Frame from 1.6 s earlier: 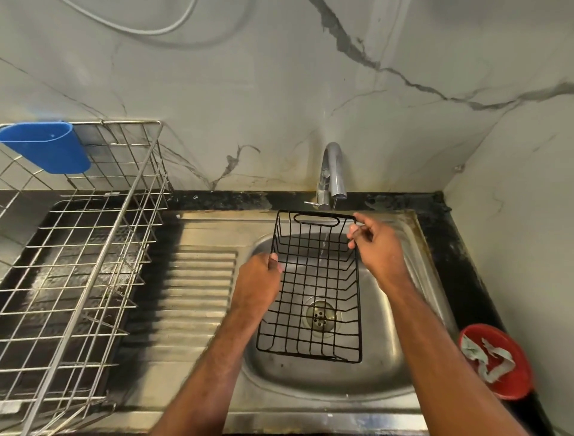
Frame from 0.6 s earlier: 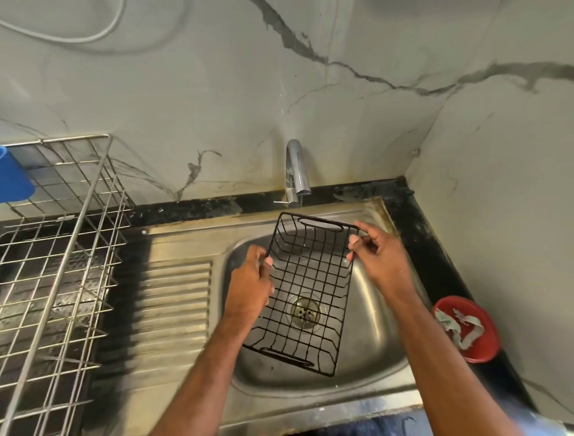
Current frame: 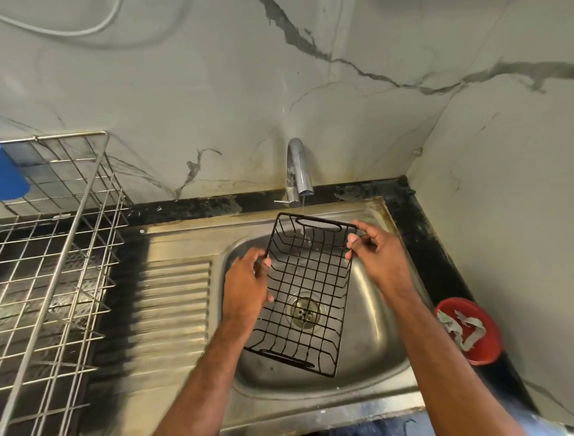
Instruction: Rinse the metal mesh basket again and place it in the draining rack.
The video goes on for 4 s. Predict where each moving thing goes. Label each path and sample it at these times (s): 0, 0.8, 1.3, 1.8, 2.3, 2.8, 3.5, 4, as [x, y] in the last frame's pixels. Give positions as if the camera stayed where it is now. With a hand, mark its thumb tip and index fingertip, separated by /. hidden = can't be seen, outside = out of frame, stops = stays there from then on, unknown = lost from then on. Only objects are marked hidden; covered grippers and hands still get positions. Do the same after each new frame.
black wire mesh basket: [303, 293] [326, 291] [333, 268] [338, 255] [338, 244] [345, 225] [331, 262] [336, 266]
left hand: [267, 261]/[264, 249] [294, 256]/[299, 250] [295, 247]/[298, 237] [299, 238]/[306, 222] [302, 237]/[309, 225] [303, 236]/[312, 227] [293, 244]/[295, 229] [283, 281]/[284, 279]
right hand: [351, 236]/[356, 218] [374, 240]/[379, 231] [371, 242]/[371, 217] [371, 239]/[372, 216] [379, 232]/[377, 212] [384, 224]/[381, 204] [376, 224]/[376, 205] [387, 227]/[388, 210]

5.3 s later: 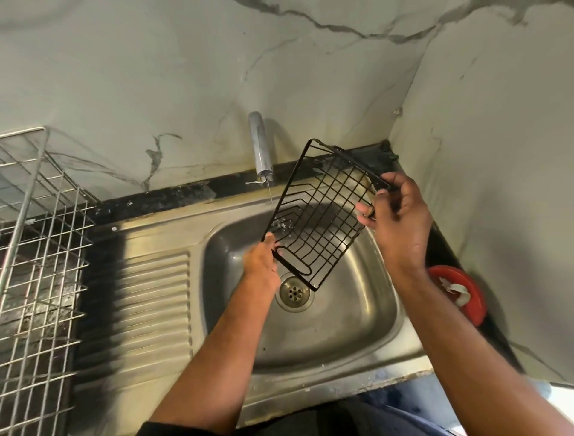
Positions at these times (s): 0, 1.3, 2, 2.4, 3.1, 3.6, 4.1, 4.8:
black wire mesh basket: [323, 212] [255, 250] [265, 251] [259, 248] [267, 239] [278, 225] [300, 220] [303, 225]
left hand: [277, 237]/[276, 240] [224, 239]/[219, 216] [242, 234]/[251, 217] [238, 225]/[252, 216] [223, 236]/[233, 222] [248, 213]/[261, 214] [259, 190]/[271, 194] [267, 179]/[277, 184]
right hand: [382, 191]/[384, 175] [297, 220]/[293, 216] [285, 198]/[273, 205] [278, 211]/[264, 215] [266, 253]/[277, 214] [271, 257]/[288, 216] [280, 245]/[296, 210] [284, 246]/[298, 213]

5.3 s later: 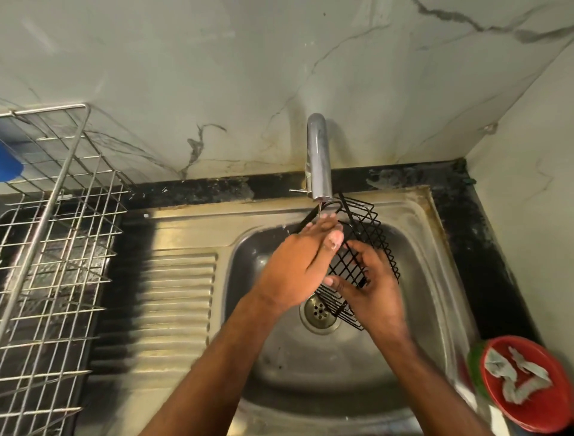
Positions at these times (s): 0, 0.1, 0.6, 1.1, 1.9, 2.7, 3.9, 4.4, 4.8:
black wire mesh basket: [348, 256] [351, 255] [310, 250] [289, 263] [288, 267] [273, 292] [314, 297] [333, 291] [330, 316]
left hand: [339, 234]/[342, 223] [337, 246]/[338, 222] [268, 215]/[283, 226] [234, 253]/[254, 265] [214, 267]/[226, 282] [207, 287]/[220, 296] [304, 269]/[311, 261] [313, 293]/[323, 284] [308, 323]/[325, 314]
right hand: [326, 279]/[344, 242] [327, 275]/[344, 241] [309, 283]/[317, 238] [297, 231]/[297, 200] [238, 264]/[239, 215] [302, 206]/[286, 217] [347, 204]/[332, 210] [358, 229]/[350, 236] [381, 227]/[337, 249]

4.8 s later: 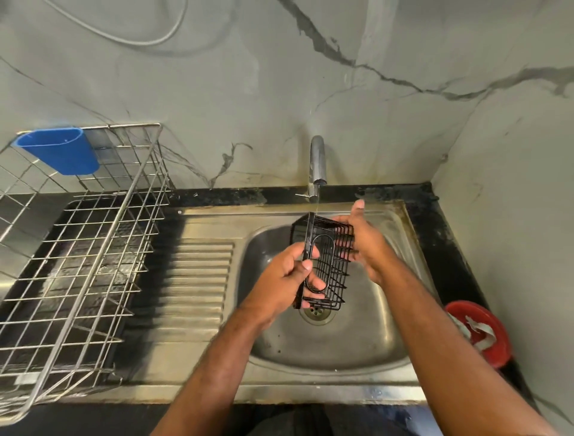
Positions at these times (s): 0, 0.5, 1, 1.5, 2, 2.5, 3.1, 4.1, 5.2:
black wire mesh basket: [323, 262] [318, 267] [304, 260] [298, 249] [301, 249] [311, 255] [304, 267] [302, 254] [316, 250]
left hand: [308, 261]/[320, 255] [302, 322]/[316, 311] [293, 286]/[299, 279] [302, 284]/[302, 271] [305, 296]/[301, 283] [297, 289]/[296, 277] [296, 253]/[290, 246] [290, 270]/[284, 271] [283, 271]/[292, 253]
right hand: [358, 200]/[330, 220] [333, 235]/[329, 236] [308, 242]/[313, 223] [315, 238]/[315, 219] [319, 241]/[319, 221] [327, 251]/[331, 230] [318, 260]/[315, 237] [346, 211]/[331, 218] [322, 247]/[329, 239]

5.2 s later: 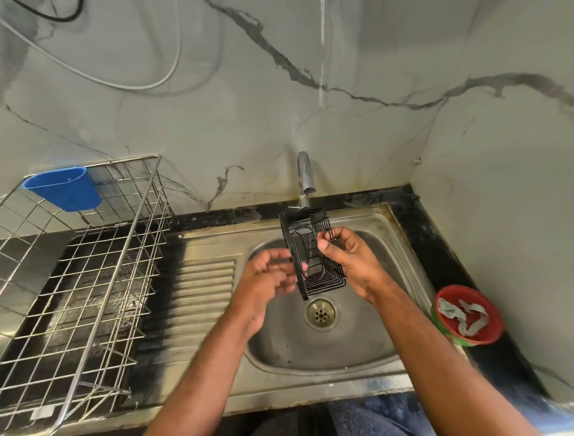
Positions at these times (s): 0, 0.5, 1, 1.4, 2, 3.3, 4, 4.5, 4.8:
black wire mesh basket: [313, 251] [300, 260] [303, 254] [301, 251] [310, 257] [305, 274] [306, 262] [303, 267] [300, 265]
left hand: [285, 274]/[291, 256] [287, 253]/[293, 254] [301, 280]/[309, 277] [287, 303]/[305, 295] [296, 266]/[283, 239] [283, 274]/[289, 267] [277, 263]/[283, 255] [275, 272]/[280, 262] [273, 270]/[277, 260]
right hand: [317, 247]/[323, 239] [321, 252]/[319, 255] [325, 228]/[323, 232] [319, 242]/[322, 249] [339, 247]/[330, 246] [311, 189]/[302, 191] [303, 197]/[301, 197] [291, 203]/[291, 207] [305, 200]/[302, 200]

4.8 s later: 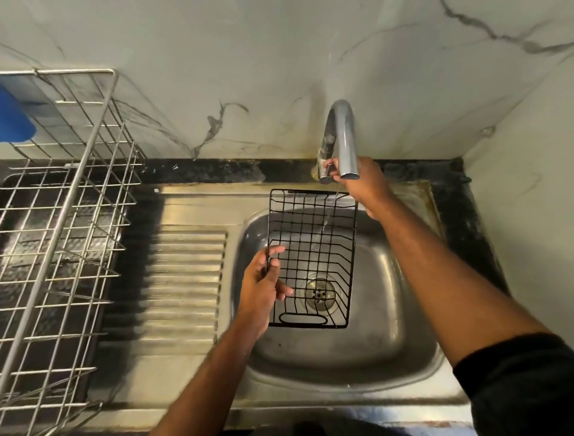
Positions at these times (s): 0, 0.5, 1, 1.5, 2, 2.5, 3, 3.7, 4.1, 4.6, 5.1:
black wire mesh basket: [311, 259] [317, 277] [348, 288] [381, 301] [372, 301] [392, 320] [392, 301] outside outside outside outside
left hand: [276, 261]/[283, 249] [274, 281]/[283, 263] [302, 302]/[310, 303] [323, 316]/[329, 307] [267, 291]/[271, 295] [279, 304]/[283, 305] [253, 289]/[256, 304] outside outside outside outside
right hand: [331, 172]/[325, 169] [367, 227]/[353, 230] [398, 274]/[392, 249] [427, 291]/[422, 273] [432, 303]/[433, 289] [531, 296]/[472, 281] outside/[539, 261] unknown

